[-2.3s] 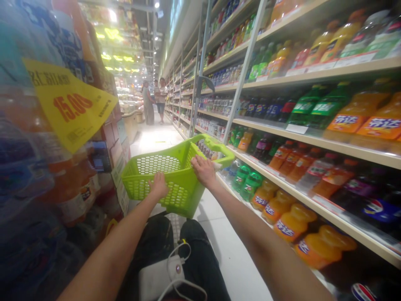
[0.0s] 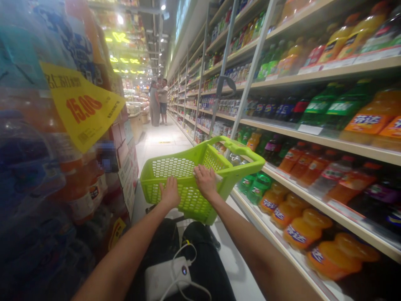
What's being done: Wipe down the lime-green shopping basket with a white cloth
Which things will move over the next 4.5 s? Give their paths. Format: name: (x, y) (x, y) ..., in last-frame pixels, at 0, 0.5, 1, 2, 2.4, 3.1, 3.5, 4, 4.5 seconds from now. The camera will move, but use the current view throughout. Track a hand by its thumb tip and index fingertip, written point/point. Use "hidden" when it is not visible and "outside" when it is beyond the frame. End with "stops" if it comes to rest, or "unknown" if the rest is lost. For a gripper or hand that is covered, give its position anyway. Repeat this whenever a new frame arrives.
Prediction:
white cloth: (196, 172) (196, 173) (195, 175) (180, 182) (169, 183) (154, 179) (159, 182) (160, 179) (157, 178)
left hand: (176, 195)/(176, 178) (187, 180)/(188, 170) (195, 175)/(192, 171) (176, 179)/(176, 173) (166, 180)/(166, 173) (152, 180)/(153, 173) (161, 178)/(159, 174) (158, 179)/(160, 173) (155, 179)/(156, 172)
right hand: (196, 175)/(193, 168) (187, 183)/(187, 170) (200, 176)/(198, 168) (192, 182)/(187, 174) stops

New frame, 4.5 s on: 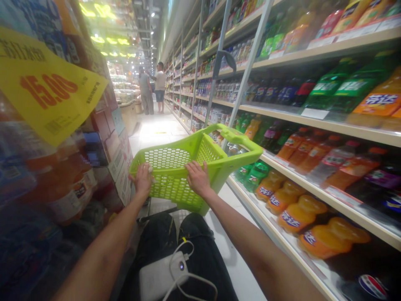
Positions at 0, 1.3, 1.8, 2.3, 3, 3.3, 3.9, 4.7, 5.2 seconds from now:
white cloth: (150, 171) (166, 170) (170, 169) (171, 169) (173, 168) (189, 164) (240, 149) (222, 155) (197, 161)
lime-green shopping basket cart: (190, 168) (191, 169) (192, 169) (191, 168) (189, 168) (190, 168) (188, 168) (191, 162) (191, 159)
left hand: (148, 173)/(149, 165) (162, 174)/(166, 165) (166, 174)/(170, 165) (167, 177)/(165, 165) (166, 182)/(160, 168) (167, 182)/(161, 167) (167, 182)/(163, 167) (170, 178)/(167, 162) (150, 180)/(150, 164)
right hand: (188, 174)/(184, 165) (191, 176)/(186, 165) (192, 175)/(186, 165) (165, 171)/(164, 163) (173, 175)/(172, 165) (191, 170)/(186, 164) (243, 156)/(237, 150) (215, 157)/(209, 153) (190, 162)/(185, 160)

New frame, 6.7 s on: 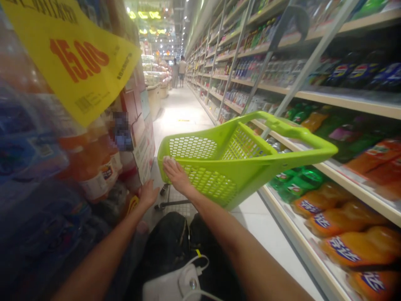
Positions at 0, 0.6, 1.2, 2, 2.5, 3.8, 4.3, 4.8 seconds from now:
white cloth: (168, 161) (183, 163) (199, 164) (208, 176) (226, 171) (273, 174) (283, 166) (241, 175)
left hand: (157, 187)/(154, 179) (167, 190)/(165, 177) (178, 192)/(179, 176) (195, 193)/(200, 176) (209, 194)/(213, 176) (241, 196)/(248, 178) (233, 192)/(240, 175) (217, 189)/(224, 173)
right hand: (168, 174)/(161, 168) (183, 175)/(175, 168) (196, 178)/(189, 169) (209, 188)/(201, 179) (225, 183)/(218, 173) (269, 186)/(265, 172) (276, 183)/(275, 168) (240, 187)/(233, 176)

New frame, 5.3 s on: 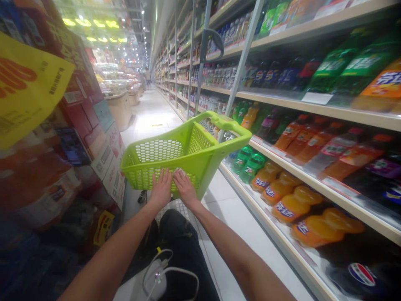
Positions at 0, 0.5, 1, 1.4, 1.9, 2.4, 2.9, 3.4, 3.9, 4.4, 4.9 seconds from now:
white cloth: (178, 173) (163, 169) (148, 168) (143, 160) (173, 156) (188, 149) (192, 149) (229, 137) (219, 140) (204, 145) (192, 150)
lime-green shopping basket cart: (182, 156) (182, 159) (181, 161) (181, 158) (179, 160) (173, 154) (173, 156) (173, 162) stops
left hand: (167, 189)/(171, 173) (153, 187)/(155, 171) (137, 186)/(137, 171) (133, 181)/(133, 167) (135, 183)/(133, 166) (153, 178)/(150, 161) (168, 175)/(164, 159) (164, 185)/(163, 164) (149, 187)/(148, 167) (144, 189)/(142, 169) (138, 189)/(136, 171)
right hand: (178, 185)/(171, 178) (162, 182)/(155, 175) (148, 180)/(140, 174) (146, 173)/(137, 166) (174, 165)/(167, 159) (185, 157)/(183, 150) (189, 158)/(187, 152) (225, 153)/(217, 144) (217, 154)/(210, 145) (205, 158)/(197, 149) (194, 162)/(185, 153)

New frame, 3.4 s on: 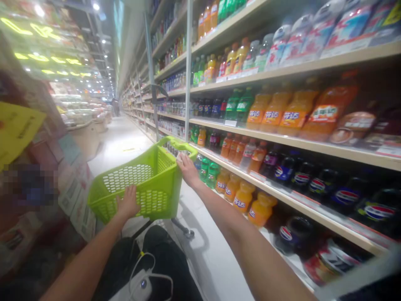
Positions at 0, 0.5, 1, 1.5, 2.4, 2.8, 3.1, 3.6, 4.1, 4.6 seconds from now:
white cloth: (182, 156) (176, 159) (167, 164) (158, 169) (137, 186) (136, 187) (125, 191) (135, 191) (131, 195) (118, 201)
left hand: (138, 204)/(135, 186) (124, 209)/(122, 191) (119, 212)/(116, 195) (113, 215)/(110, 197) unknown
right hand: (181, 167)/(175, 162) (177, 170)/(171, 163) (169, 174)/(161, 168) (161, 179)/(153, 173) (138, 193)/(135, 185) (138, 193)/(135, 184) (129, 200)/(126, 186) (139, 192)/(136, 188) (145, 194)/(138, 185) (144, 197)/(138, 188)

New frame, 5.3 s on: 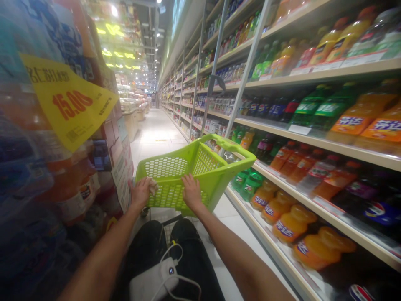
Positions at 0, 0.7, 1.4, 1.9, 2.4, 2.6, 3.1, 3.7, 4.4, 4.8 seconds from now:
white cloth: (152, 186) (149, 187) (154, 182) (157, 179) (170, 175) (180, 175) (211, 163) (229, 156) (205, 164) (196, 165)
lime-green shopping basket cart: (190, 176) (191, 176) (190, 174) (176, 174) (178, 172) (181, 174) (181, 173) (180, 170) (181, 172) (181, 168)
left hand: (148, 185)/(151, 179) (146, 185)/(149, 178) (159, 187)/(160, 175) (155, 189)/(153, 171) (159, 185)/(161, 176) (155, 188)/(157, 178) (155, 188)/(156, 177) (152, 188)/(153, 176) (149, 190)/(150, 176) (154, 192)/(153, 176)
right hand: (186, 189)/(181, 178) (177, 189)/(173, 177) (159, 185)/(157, 176) (160, 181)/(159, 178) (169, 179)/(168, 175) (181, 177)/(180, 175) (209, 168)/(206, 164) (230, 164)/(225, 158) (210, 171)/(202, 165) (200, 170)/(192, 165)

